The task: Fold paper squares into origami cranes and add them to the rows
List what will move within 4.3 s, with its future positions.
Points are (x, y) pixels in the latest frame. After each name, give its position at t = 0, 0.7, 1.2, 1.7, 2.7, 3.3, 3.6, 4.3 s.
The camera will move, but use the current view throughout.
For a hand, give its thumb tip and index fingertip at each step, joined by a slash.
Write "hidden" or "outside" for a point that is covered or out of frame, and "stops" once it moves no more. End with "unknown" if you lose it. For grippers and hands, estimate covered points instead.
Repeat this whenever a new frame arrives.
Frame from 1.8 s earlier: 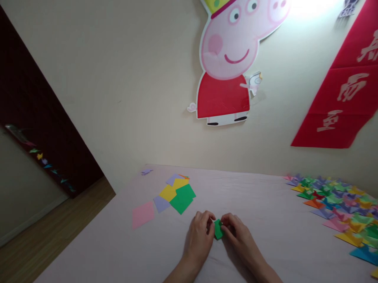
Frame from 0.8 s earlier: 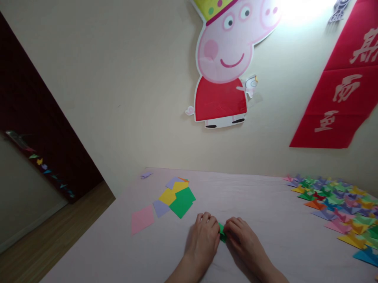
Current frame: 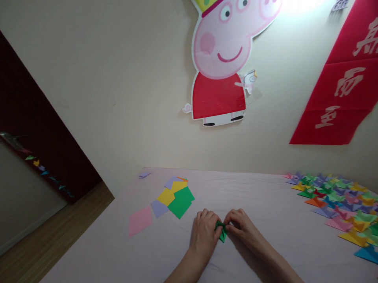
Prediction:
green folded origami paper: (221, 231) (219, 231) (221, 232) (219, 231) (220, 218) (219, 219) stops
right hand: (228, 225)/(225, 228) (225, 225)/(221, 224) (224, 222)/(223, 227) (221, 222)/(222, 226) (222, 217)/(217, 217) (222, 216)/(221, 217) (221, 214)/(222, 216) (222, 210)/(225, 218)

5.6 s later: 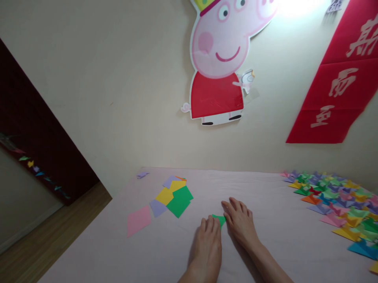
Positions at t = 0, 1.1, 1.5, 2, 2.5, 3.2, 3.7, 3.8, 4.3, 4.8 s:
green folded origami paper: (220, 220) (217, 226) (217, 233) (220, 235) (219, 234) (219, 230) (218, 230) (219, 231) (220, 235) (222, 234)
left hand: (214, 236)/(219, 222) (217, 235)/(219, 238) (211, 239)/(220, 230) (212, 248)/(222, 234) (219, 242)/(223, 236) (217, 236)/(222, 236) (215, 235)/(220, 239) (214, 236)/(219, 240) (215, 235)/(219, 233) (215, 227)/(218, 230)
right hand: (229, 212)/(223, 204) (221, 219)/(218, 221) (221, 221)/(216, 219) (229, 243)/(221, 239) (227, 239)/(222, 242) (225, 232)/(223, 236) (226, 234)/(224, 238) (227, 236)/(224, 239) (225, 230)/(224, 235) (228, 227)/(226, 232)

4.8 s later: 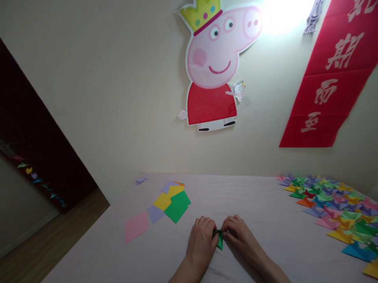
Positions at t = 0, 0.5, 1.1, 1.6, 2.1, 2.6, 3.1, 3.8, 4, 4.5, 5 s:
green folded origami paper: (219, 239) (215, 238) (215, 237) (214, 236) (213, 227) (214, 217) (216, 223) stops
left hand: (213, 232)/(216, 235) (211, 230)/(215, 231) (211, 226)/(213, 230) (212, 225)/(215, 229) (212, 222)/(212, 220) (219, 218)/(221, 217) (222, 226)/(223, 227) (221, 235)/(227, 233) (223, 230)/(225, 236) (217, 217)/(217, 226) (215, 216)/(216, 228)
right hand: (225, 231)/(223, 236) (221, 232)/(218, 232) (219, 230)/(219, 232) (216, 228)/(218, 232) (217, 222)/(220, 227) (219, 216)/(219, 221) (217, 221)/(218, 224) (217, 221)/(217, 225) (217, 223)/(216, 226) (217, 218)/(217, 222) (219, 214)/(223, 223)

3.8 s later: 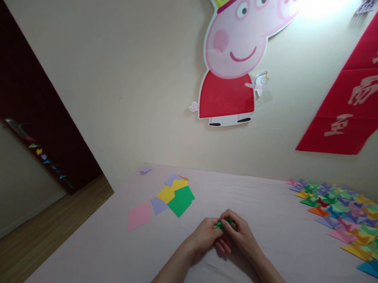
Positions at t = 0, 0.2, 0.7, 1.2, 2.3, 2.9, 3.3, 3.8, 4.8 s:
left hand: (226, 235)/(232, 234) (229, 231)/(229, 237) (222, 217)/(221, 225) (220, 215)/(220, 227) (215, 243)/(220, 228) (209, 242)/(214, 227) (210, 241)/(215, 227) (202, 240)/(208, 225) (220, 233)/(222, 225)
right hand: (223, 220)/(221, 224) (222, 222)/(221, 225) (222, 217)/(221, 221) (225, 214)/(228, 223) (230, 221)/(224, 210) (232, 218)/(225, 210) (222, 222)/(216, 210) (231, 221)/(222, 210) (231, 228)/(226, 230)

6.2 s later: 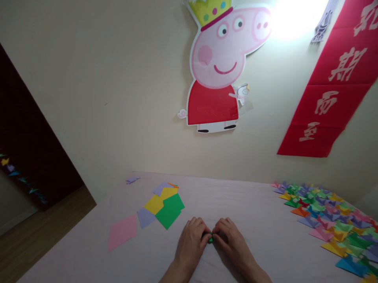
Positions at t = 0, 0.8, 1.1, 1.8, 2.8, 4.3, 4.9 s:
green folded origami paper: (211, 238) (208, 223) (208, 224) (210, 229) (209, 230) (209, 226) (210, 229)
left hand: (207, 234)/(209, 237) (203, 225)/(206, 227) (208, 228)/(210, 228) (211, 227)/(209, 234) (209, 231)/(206, 235) (208, 226)/(207, 228) (207, 226)/(207, 228)
right hand: (214, 233)/(215, 239) (209, 226)/(211, 232) (212, 225)/(213, 230) (212, 225)/(213, 226) (212, 227)/(213, 230) (212, 225)/(213, 234) (209, 228)/(213, 237)

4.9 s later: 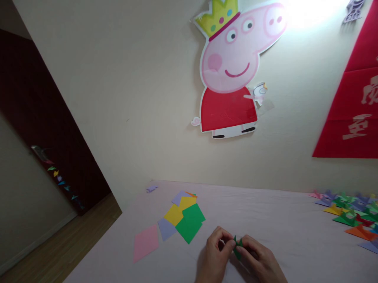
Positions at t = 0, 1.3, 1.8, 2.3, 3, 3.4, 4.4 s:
green folded origami paper: (237, 247) (242, 245) (241, 245) (241, 240) (243, 243) (244, 248) (236, 238)
left hand: (233, 243)/(234, 245) (236, 246)/(235, 249) (235, 244)/(234, 250) (241, 249)/(240, 258) (243, 255)/(241, 263) (239, 247)/(241, 252) (232, 242)/(230, 241)
right hand: (236, 246)/(242, 258) (239, 242)/(242, 253) (239, 242)/(244, 254) (241, 241)/(243, 249) (243, 240)/(245, 246) (244, 240)/(243, 240) unknown

